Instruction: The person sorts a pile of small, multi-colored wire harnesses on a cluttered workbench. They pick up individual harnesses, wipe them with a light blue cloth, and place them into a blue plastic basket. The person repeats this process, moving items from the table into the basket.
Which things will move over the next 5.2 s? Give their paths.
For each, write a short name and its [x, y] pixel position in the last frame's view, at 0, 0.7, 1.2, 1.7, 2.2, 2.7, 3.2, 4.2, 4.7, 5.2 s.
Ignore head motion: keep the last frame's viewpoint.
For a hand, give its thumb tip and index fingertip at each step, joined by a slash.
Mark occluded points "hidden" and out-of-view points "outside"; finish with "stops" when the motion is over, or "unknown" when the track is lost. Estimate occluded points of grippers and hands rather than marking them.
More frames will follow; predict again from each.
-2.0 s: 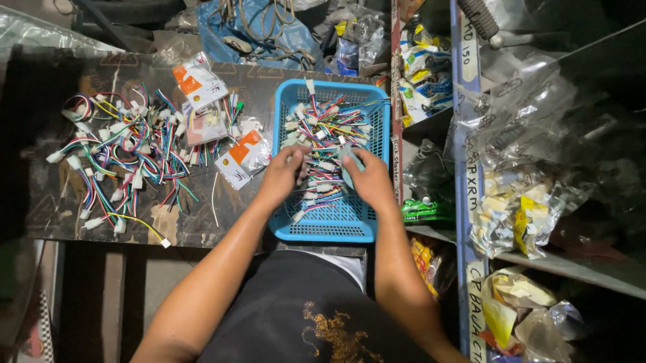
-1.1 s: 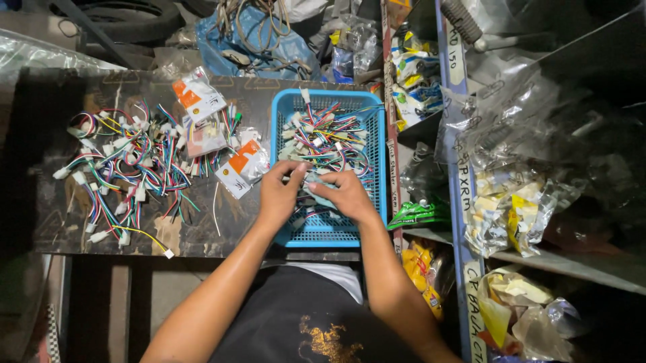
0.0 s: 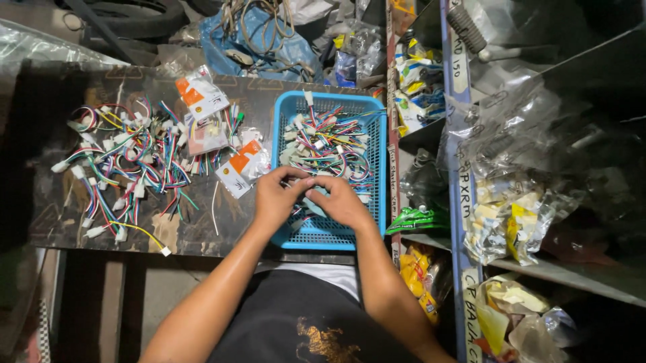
light blue cloth: [316, 204] [320, 197] [334, 192] [337, 177] [331, 175] [314, 200] [336, 194] [343, 186] [354, 169] [217, 179]
left hand: [315, 185]/[308, 177] [313, 185]/[310, 173] [298, 174]/[291, 164] [302, 182]/[294, 172] [301, 185]/[292, 174] [308, 190]/[301, 177] [298, 178]/[287, 170] [306, 186]/[307, 182] [280, 182]/[284, 179] [166, 185]/[167, 180]
right hand: [309, 195]/[305, 190] [314, 188]/[310, 191] [327, 182]/[323, 183] [339, 169]/[335, 166] [327, 170]/[323, 168] [313, 182]/[307, 191] [332, 188]/[332, 195] [337, 179]/[335, 172] [365, 160]/[364, 153] [211, 170]/[206, 161]

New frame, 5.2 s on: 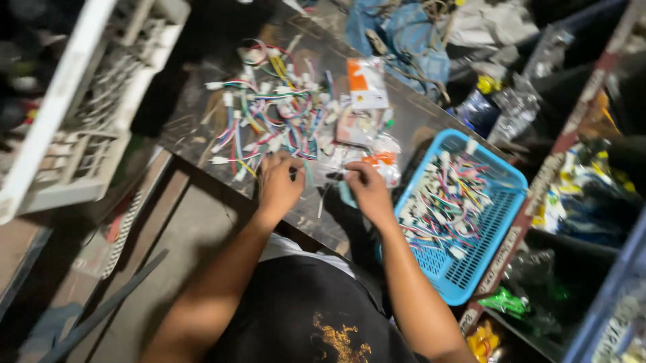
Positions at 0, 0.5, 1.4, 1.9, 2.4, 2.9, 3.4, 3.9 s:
light blue cloth: [348, 191] [330, 206] [431, 235] [452, 245] [471, 238] [432, 244] [450, 240] [427, 240]
thin green, red and white wire harness: hidden hidden [432, 219] [466, 225] [461, 236] [462, 215] [444, 234] [459, 211]
left hand: [302, 172]/[302, 166] [286, 172]/[279, 152] [437, 229]/[436, 211] [451, 237]/[448, 228] [456, 245]/[454, 238] [448, 232]/[441, 227] [450, 244]/[444, 239] [439, 230]/[436, 222]
right hand: [348, 180]/[346, 169] [334, 179]/[326, 181] [443, 222]/[439, 217] [451, 231]/[449, 229] [493, 229]/[491, 235] [448, 223]/[443, 222] [474, 224]/[472, 224] [440, 221]/[437, 213]

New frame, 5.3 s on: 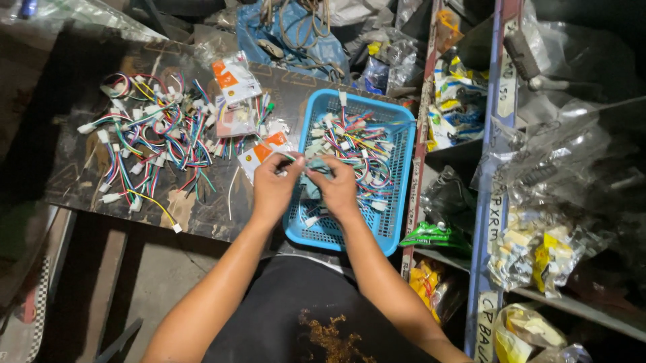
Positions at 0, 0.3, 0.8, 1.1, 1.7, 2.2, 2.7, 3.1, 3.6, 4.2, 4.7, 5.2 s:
light blue cloth: [315, 177] [318, 182] [313, 180] [313, 180] [314, 179] [316, 177] [344, 172] [349, 171] [350, 171] [342, 181] [238, 167] [193, 201]
thin green, red and white wire harness: [291, 156] [285, 153] [287, 158] [286, 162] [287, 161] [286, 162] [295, 176] [323, 198] hidden hidden hidden hidden
yellow wire with white connector: [156, 204] [156, 204] [156, 204] [156, 204] [156, 204] [156, 204] [156, 204] [156, 204] [156, 204] [156, 204] [156, 204] [152, 184]
left hand: [303, 161]/[300, 158] [302, 163]/[299, 159] [304, 164]/[300, 159] [302, 168]/[297, 161] [305, 168]/[301, 163] [305, 168]/[302, 163] [306, 180]/[307, 177] [321, 202]/[316, 193] [305, 182]/[306, 181] [283, 168]/[286, 169] [229, 169]/[236, 159] [180, 195]/[179, 192]
right hand: [305, 173]/[310, 167] [317, 164]/[319, 157] [304, 165]/[309, 180] [304, 163]/[304, 173] [307, 163]/[307, 173] [308, 164]/[310, 174] [332, 155]/[334, 155] [348, 154]/[346, 148] [354, 156]/[353, 150] [339, 168]/[337, 161] [227, 163]/[239, 143] [178, 193]/[189, 190]

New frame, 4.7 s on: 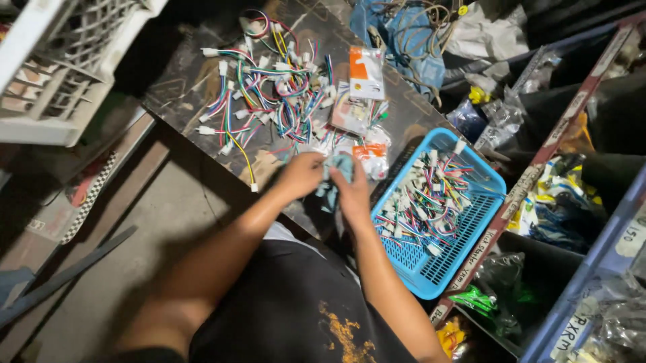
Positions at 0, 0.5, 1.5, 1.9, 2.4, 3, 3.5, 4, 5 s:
light blue cloth: [336, 176] [266, 178] [399, 219] [414, 223] [417, 216] [413, 227] [440, 212] [418, 197] [450, 209]
yellow wire with white connector: [246, 159] [242, 145] [420, 191] [431, 189] [434, 178] [444, 190] [441, 202] [432, 163] [432, 222]
left hand: [323, 171]/[329, 164] [256, 165]/[253, 160] [383, 213]/[382, 209] [397, 215]/[397, 213] [401, 206]/[401, 201] [405, 213]/[403, 208] [406, 225]/[409, 217] [398, 202]/[398, 194] [400, 225]/[403, 219]
right hand: [331, 170]/[345, 154] [259, 165]/[266, 165] [399, 206]/[406, 200] [415, 217]/[429, 211] [413, 206]/[433, 205] [415, 214]/[403, 226] [452, 220]/[450, 222] [417, 207]/[412, 217] [450, 212]/[440, 217]

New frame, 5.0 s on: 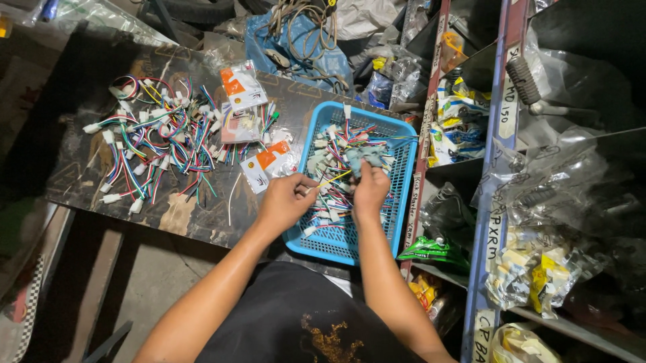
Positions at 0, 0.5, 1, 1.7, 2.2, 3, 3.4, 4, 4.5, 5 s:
light blue cloth: [363, 159] [364, 151] [316, 168] [373, 162] [409, 154] [311, 182] [246, 166] [233, 154] [233, 170] [255, 165]
yellow wire with white connector: [336, 177] [332, 175] [331, 135] [345, 174] [351, 218] hidden hidden hidden hidden hidden
multicolored harness with black sleeve: [198, 182] [198, 182] [198, 182] [198, 182] [198, 182] [198, 182] [198, 182] hidden hidden [214, 164]
left hand: [313, 195]/[315, 188] [308, 185]/[308, 180] [291, 171]/[286, 167] [325, 192]/[321, 184] [325, 230]/[328, 229] [291, 186]/[297, 164] [238, 180]/[240, 163] [232, 165]/[231, 157] [225, 164]/[234, 174] [229, 163]/[236, 171]
right hand: [364, 162]/[359, 171] [367, 158]/[360, 163] [306, 179]/[304, 188] [367, 161]/[363, 164] [404, 153]/[399, 157] [296, 198]/[315, 171] [224, 200]/[236, 162] [230, 162]/[228, 145] [229, 178]/[220, 158] [246, 176]/[248, 161]

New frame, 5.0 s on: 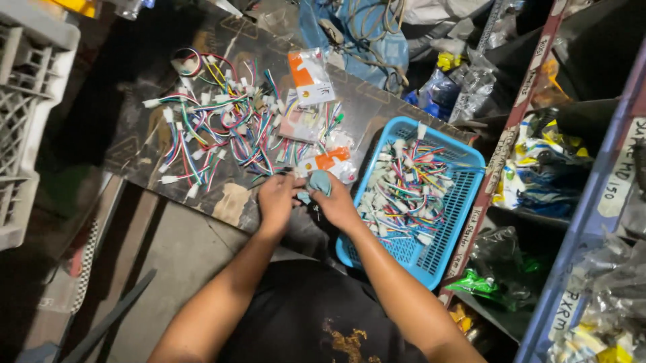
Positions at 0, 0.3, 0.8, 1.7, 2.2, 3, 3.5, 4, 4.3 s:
light blue cloth: [318, 184] [320, 183] [349, 185] [403, 214] [403, 217] [432, 205] [444, 216] [491, 213] [460, 218]
multicolored harness with black sleeve: [275, 173] [283, 171] [318, 157] [365, 181] [351, 210] [414, 190] [431, 206] [450, 223] [431, 194]
left hand: [290, 175]/[293, 180] [304, 184]/[301, 187] [332, 187]/[331, 184] [373, 207]/[380, 212] [374, 210]/[380, 197] [400, 207]/[398, 220] [418, 215]/[403, 236] [425, 230]/[419, 252] [415, 210]/[424, 205]
right hand: [308, 194]/[310, 177] [311, 195]/[312, 165] [335, 184]/[335, 182] [399, 202]/[396, 205] [392, 218]/[392, 211] [448, 198]/[436, 200] [443, 201]/[433, 210] [527, 204]/[515, 203] [494, 206]/[456, 197]

